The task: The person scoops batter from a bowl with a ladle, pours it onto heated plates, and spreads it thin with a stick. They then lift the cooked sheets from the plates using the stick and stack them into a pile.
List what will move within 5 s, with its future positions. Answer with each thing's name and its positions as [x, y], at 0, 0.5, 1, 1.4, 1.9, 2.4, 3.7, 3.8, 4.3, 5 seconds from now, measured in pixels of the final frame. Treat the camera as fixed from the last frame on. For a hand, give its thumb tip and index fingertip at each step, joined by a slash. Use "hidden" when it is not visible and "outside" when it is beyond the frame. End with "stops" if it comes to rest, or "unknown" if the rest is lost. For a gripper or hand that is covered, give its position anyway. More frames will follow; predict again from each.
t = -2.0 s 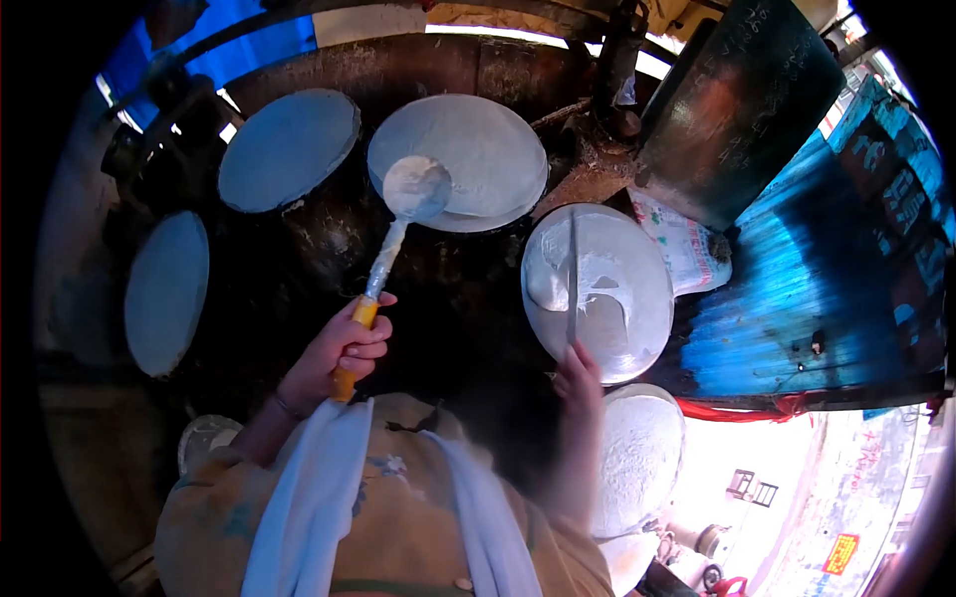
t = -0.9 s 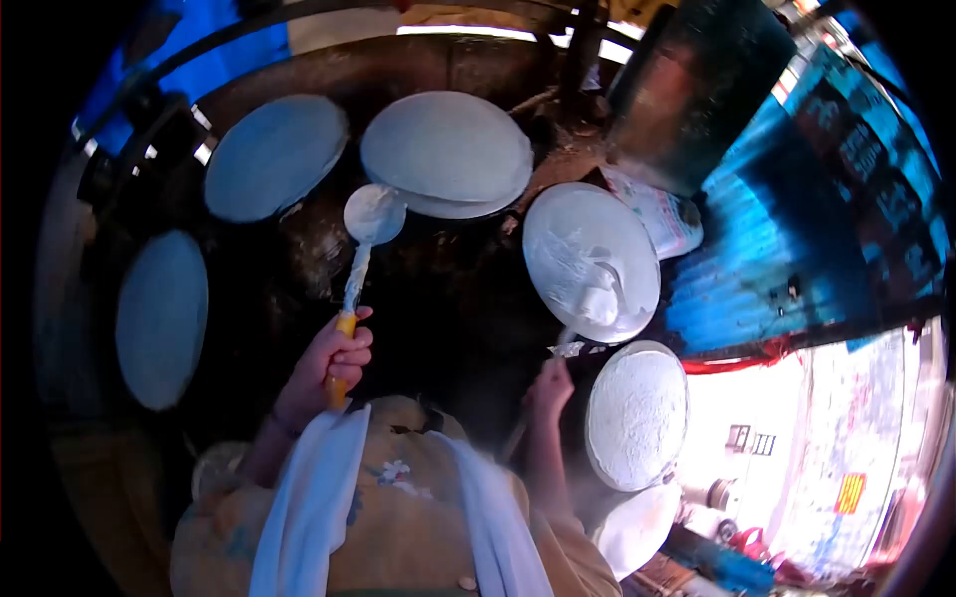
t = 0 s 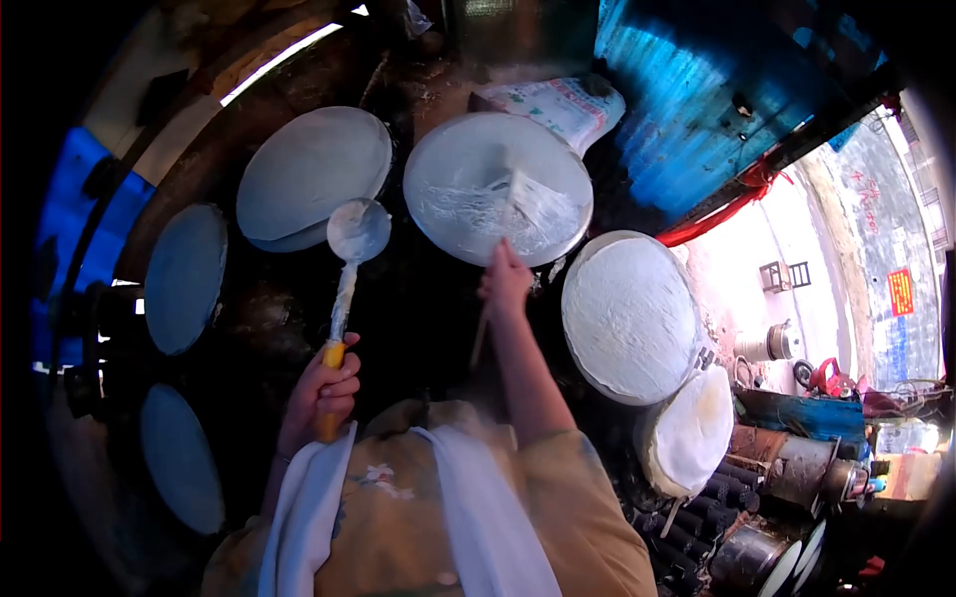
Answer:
metal ladle with yellow handle: [344, 303] [359, 278] [477, 295] [391, 274] [249, 333] [175, 458] [187, 485] [187, 488] [157, 472] [176, 407]
long flat wooden spreading stick: [499, 251] [531, 273] [525, 268] [518, 261] [497, 277] [427, 321] [225, 288] [234, 317] [241, 335] [422, 200]
left hand: [339, 368]/[350, 340] [355, 356]/[373, 318] [508, 346]/[492, 331] [451, 316]/[432, 338] [263, 342]/[264, 341] [196, 459]/[195, 449] [207, 492]/[202, 482] [206, 496]/[201, 487] [180, 484]/[174, 471] [197, 430]/[193, 414]
right hand: [504, 250]/[501, 247] [524, 278]/[520, 272] [506, 351]/[501, 339] [520, 307]/[499, 316] [508, 311]/[507, 292] [431, 339]/[429, 327] [226, 297]/[226, 291] [246, 327]/[243, 318] [246, 346]/[246, 332] [397, 195]/[405, 204]

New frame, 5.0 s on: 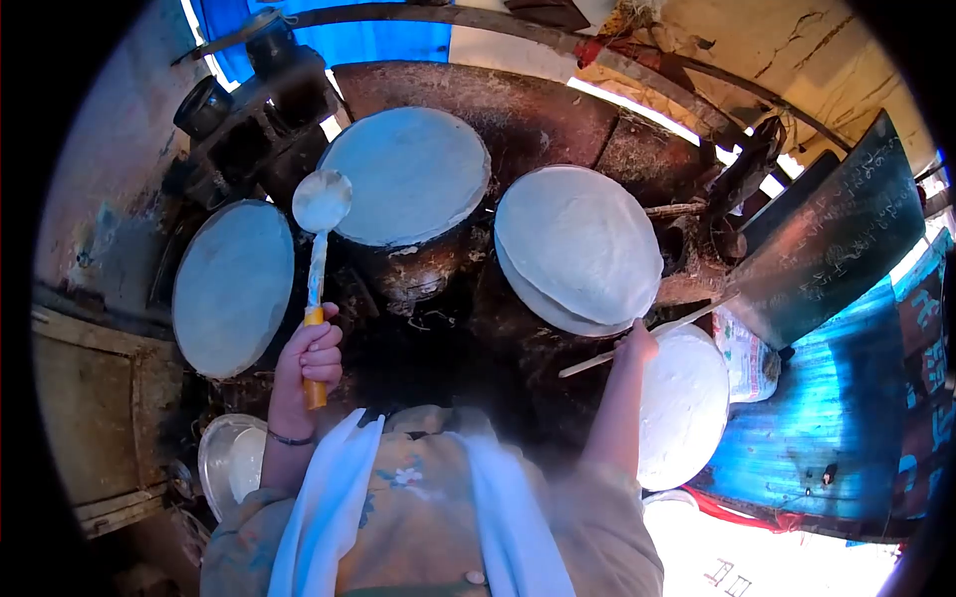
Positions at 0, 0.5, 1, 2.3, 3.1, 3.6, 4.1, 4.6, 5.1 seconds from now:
metal ladle with yellow handle: [317, 278] [323, 291] [351, 295] [625, 485] [285, 517] [328, 564] outside outside [249, 579]
long flat wooden spreading stick: [645, 336] [669, 262] [662, 386] outside [437, 520] [372, 533] [263, 576] [276, 560] [280, 538]
thin round white cooked sheet: [580, 245] [582, 238] [540, 341] outside hidden hidden hidden hidden hidden
left hand: [319, 323]/[329, 306] [333, 336]/[340, 321] [348, 337]/[360, 326] [588, 499]/[608, 502] [313, 528]/[314, 532] [346, 574]/[344, 577] outside outside outside/[271, 588]
right hand: [635, 312]/[633, 324] [629, 269]/[628, 280] [626, 378]/[621, 387] [592, 596]/outside [445, 552]/[446, 537] [391, 543]/[382, 531] [303, 592]/[285, 575] [310, 569]/[295, 557] [318, 552]/[304, 543]

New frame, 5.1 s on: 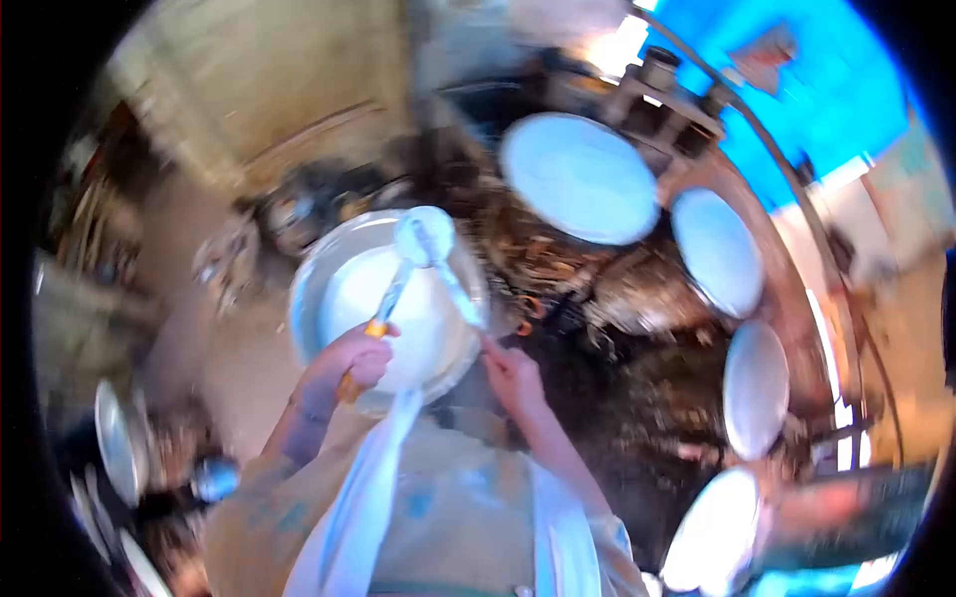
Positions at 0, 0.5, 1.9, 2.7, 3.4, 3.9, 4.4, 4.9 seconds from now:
metal ladle with yellow handle: [390, 300] [768, 346] [787, 332] [773, 294] [774, 274] [784, 295] [781, 291] [779, 300]
long flat wooden spreading stick: [471, 313] [726, 395] [756, 413] [777, 395] [786, 395] [773, 379] [762, 379] [760, 403]
left hand: [385, 348]/[396, 334] [742, 375]/[744, 369] [770, 336]/[777, 332] [760, 316]/[759, 304] [764, 305]/[763, 294] [772, 327]/[771, 313] [769, 324]/[771, 311] [768, 330]/[767, 320]
right hand: [489, 361]/[490, 341] [697, 416]/[709, 412] [757, 402]/[756, 403] [773, 398]/[771, 397] [783, 406]/[779, 404] [778, 398]/[773, 396] [771, 408]/[766, 406] [766, 427]/[763, 421]

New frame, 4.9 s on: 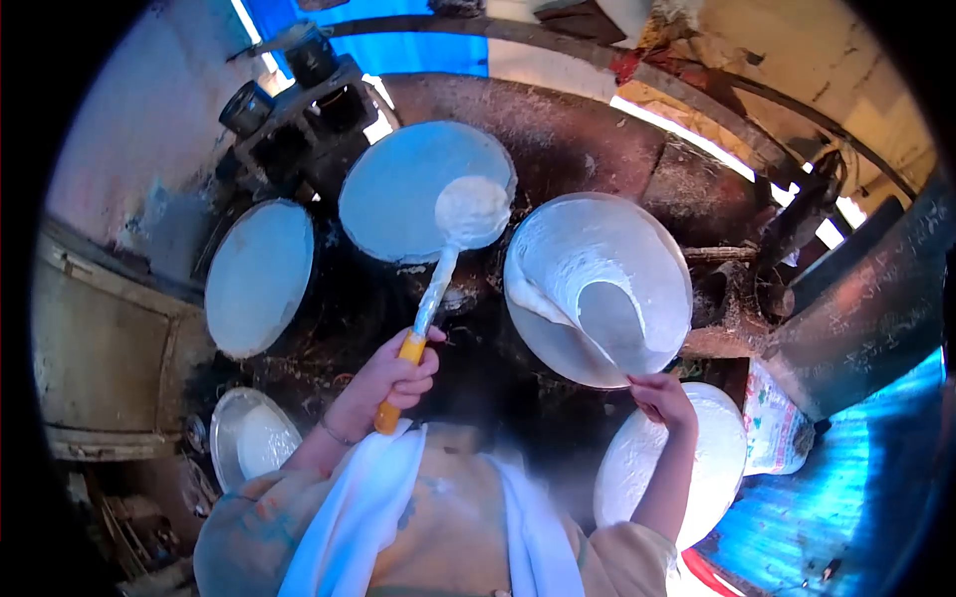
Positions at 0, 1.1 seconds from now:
metal ladle with yellow handle: [433, 296] [323, 382]
long flat wooden spreading stick: [605, 355] [502, 377]
left hand: [425, 372]/[439, 336] [322, 429]/[337, 406]
right hand: [634, 381]/[629, 372] [493, 391]/[491, 388]

